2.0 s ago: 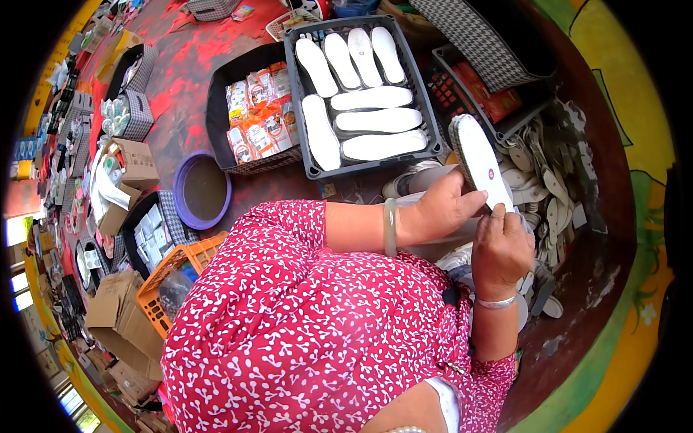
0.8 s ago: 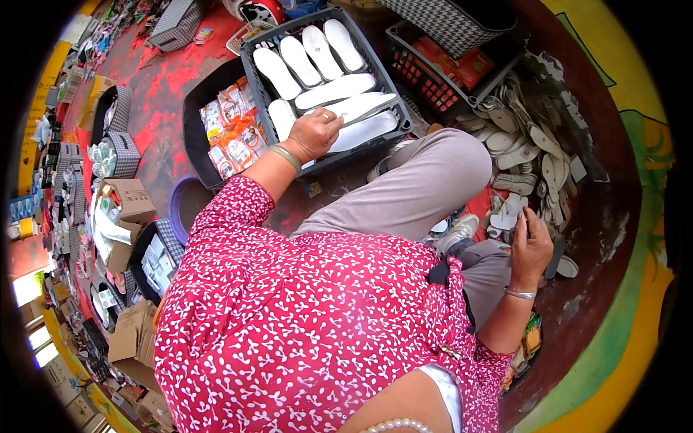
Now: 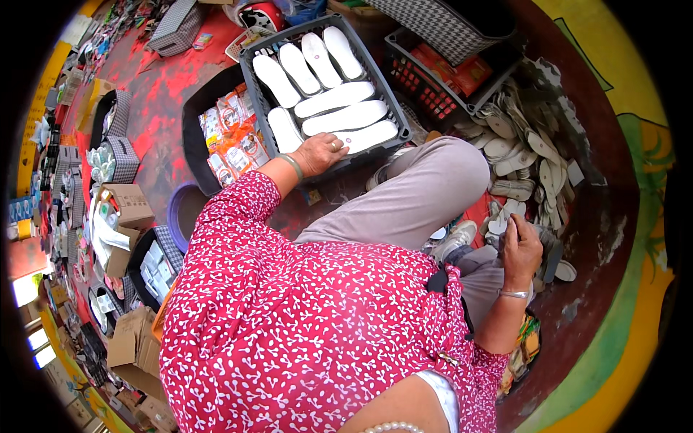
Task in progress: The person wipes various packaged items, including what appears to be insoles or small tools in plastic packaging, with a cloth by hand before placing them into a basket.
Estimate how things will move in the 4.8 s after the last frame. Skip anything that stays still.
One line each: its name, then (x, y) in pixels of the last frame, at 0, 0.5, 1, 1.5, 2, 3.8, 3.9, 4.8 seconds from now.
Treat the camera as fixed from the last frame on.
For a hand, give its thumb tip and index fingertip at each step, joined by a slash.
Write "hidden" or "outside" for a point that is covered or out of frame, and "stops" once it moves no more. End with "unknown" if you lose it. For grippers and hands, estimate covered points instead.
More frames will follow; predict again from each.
grey wiping cloth: hidden hidden hidden hidden (452, 243) (492, 371) (491, 368) hidden
left hand: (336, 154)/(347, 147) (315, 127)/(323, 118) (341, 153)/(342, 137) (335, 146)/(331, 134) (335, 143)/(331, 141) (527, 206)/(514, 205) (523, 203)/(509, 203) (512, 235)/(508, 230)
right hand: (512, 222)/(514, 216) (511, 222)/(513, 214) (511, 229)/(511, 223) (480, 233)/(478, 230) (466, 230)/(460, 233) (510, 386)/(518, 381) (509, 381)/(516, 375) (521, 260)/(526, 270)

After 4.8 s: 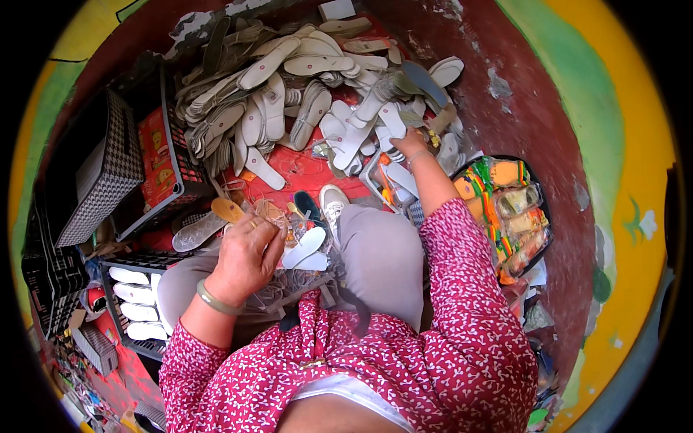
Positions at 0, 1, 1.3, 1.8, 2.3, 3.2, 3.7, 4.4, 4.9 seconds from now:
grey wiping cloth: hidden (484, 256) (484, 256) (484, 256) (484, 256) (484, 256) (484, 256) (471, 253) (462, 251)
orange insoles in plastic packet with red label: hidden (403, 131) (405, 135) (324, 147) (155, 182) (176, 179) (172, 170) (191, 162) (215, 161)
left hand: (283, 228)/(274, 234) (289, 266)/(285, 266) (289, 266)/(288, 264) (279, 232)/(269, 237) (153, 176)/(174, 147) (157, 169)/(162, 152) (141, 178)/(170, 146) (179, 160)/(185, 138) (199, 158)/(205, 143)
right hand: (393, 137)/(410, 131) (403, 136)/(409, 141) (414, 146)/(418, 151) (351, 151)/(350, 151) (201, 162)/(210, 159) (225, 167)/(222, 155) (230, 172)/(216, 155) (450, 143)/(441, 123) (471, 245)/(488, 237)

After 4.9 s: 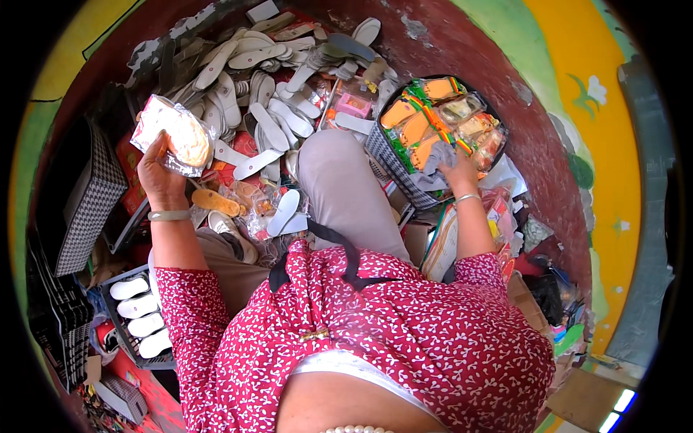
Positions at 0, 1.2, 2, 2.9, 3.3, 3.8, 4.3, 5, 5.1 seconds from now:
grey wiping cloth: (435, 168) (176, 172) (174, 100) (168, 149) (160, 165) (159, 119) (159, 153) (172, 155) (185, 155)
orange insoles in plastic packet with red label: (173, 134) (171, 129) (223, 153) (174, 130) (172, 134) (189, 147) (189, 147) (145, 155) (154, 149)
left hand: (158, 135)/(162, 123) (140, 134)/(166, 102) (176, 123)/(197, 101) (146, 135)/(169, 109) (143, 139)/(169, 114) (148, 131)/(169, 102) (158, 136)/(178, 110) (110, 160)/(115, 130) (118, 153)/(128, 123)
right hand: (443, 162)/(457, 151) (202, 187)/(179, 154) (193, 120)/(179, 94) (186, 163)/(165, 133) (183, 175)/(164, 153) (181, 138)/(161, 114) (180, 152)/(158, 130) (186, 155)/(176, 138) (187, 147)/(180, 133)

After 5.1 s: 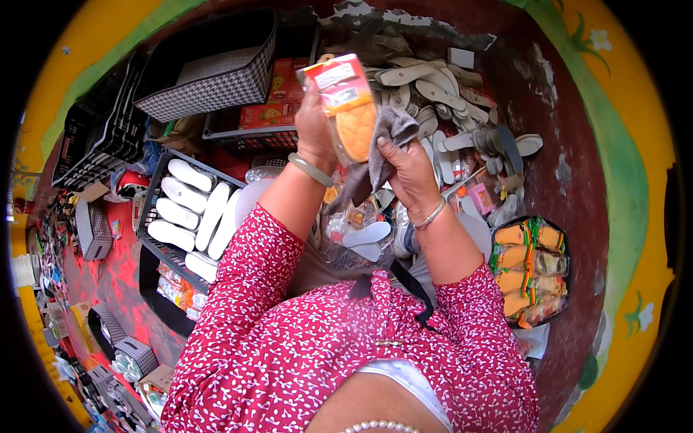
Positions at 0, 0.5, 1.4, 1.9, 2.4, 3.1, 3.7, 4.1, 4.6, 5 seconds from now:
grey wiping cloth: (384, 146) (412, 114) (378, 124) (388, 118) (438, 120) (420, 138) (407, 154) (431, 138) (385, 152) (399, 153)
orange insoles in plastic packet with red label: (344, 108) (383, 95) (377, 97) (392, 124) (402, 149) (392, 132) (374, 112) (329, 85) (361, 98) (363, 103)
left hand: (312, 79)/(341, 66) (349, 86)/(364, 89) (368, 99)/(388, 90) (396, 133)/(406, 111) (403, 153)/(413, 129) (396, 117)/(401, 110) (368, 94)/(374, 87) (313, 67)/(322, 58) (354, 81)/(361, 74) (354, 86)/(362, 81)
right hand: (382, 138)/(380, 120) (406, 125)/(408, 108) (380, 133)/(392, 100) (389, 135)/(385, 106) (451, 114)/(451, 95) (417, 117)/(413, 107) (393, 138)/(387, 133) (436, 122)/(424, 120) (387, 131)/(385, 118) (399, 131)/(395, 120)

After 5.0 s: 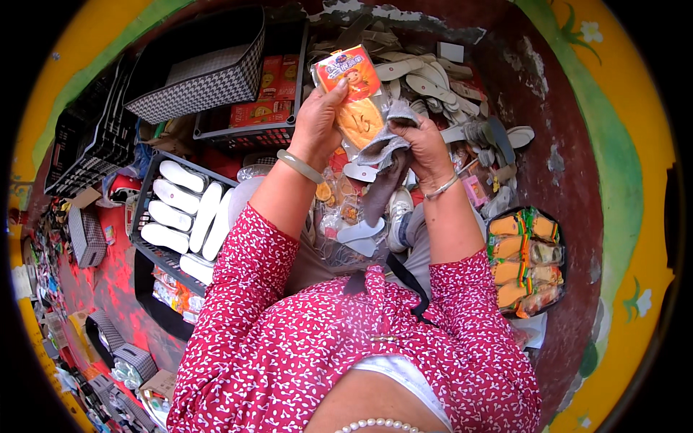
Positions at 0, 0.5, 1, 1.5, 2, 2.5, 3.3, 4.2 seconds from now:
grey wiping cloth: (390, 146) (419, 122) (354, 93) (363, 145) (449, 103) (401, 124) (423, 141) (421, 134)
orange insoles in plastic packet with red label: (353, 97) (312, 86) (326, 92) (301, 75) (357, 91) (387, 124) (380, 171) (371, 104)
left hand: (343, 80)/(351, 75) (291, 74)/(300, 68) (322, 92)/(338, 90) (273, 71)/(294, 59) (352, 90)/(356, 67) (384, 131)/(396, 102) (391, 173)/(401, 162) (363, 93)/(372, 84)
right hand: (389, 125)/(385, 114) (440, 105)/(430, 96) (353, 134)/(340, 113) (380, 128)/(371, 116) (488, 109)/(471, 91) (392, 118)/(400, 101) (410, 140)/(402, 117) (421, 110)/(425, 110)

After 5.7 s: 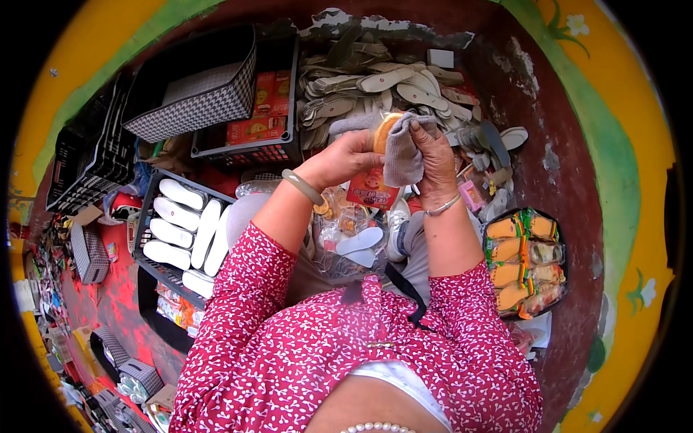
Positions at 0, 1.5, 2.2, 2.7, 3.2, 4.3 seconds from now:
grey wiping cloth: (403, 149) (407, 149) (392, 153) (446, 129) (404, 133) (440, 125)
orange insoles in plastic packet with red label: (379, 162) (367, 176) (364, 188) (375, 175) (363, 169) (360, 133)
left hand: (386, 160)/(393, 154) (384, 140)/(380, 160) (386, 188)/(385, 174) (381, 175)/(387, 159) (380, 163)/(382, 150) (362, 125)/(369, 115)
right hand: (415, 122)/(406, 118) (403, 163)/(398, 117) (384, 143)/(390, 135) (475, 109)/(467, 104) (396, 134)/(393, 117) (475, 111)/(436, 95)

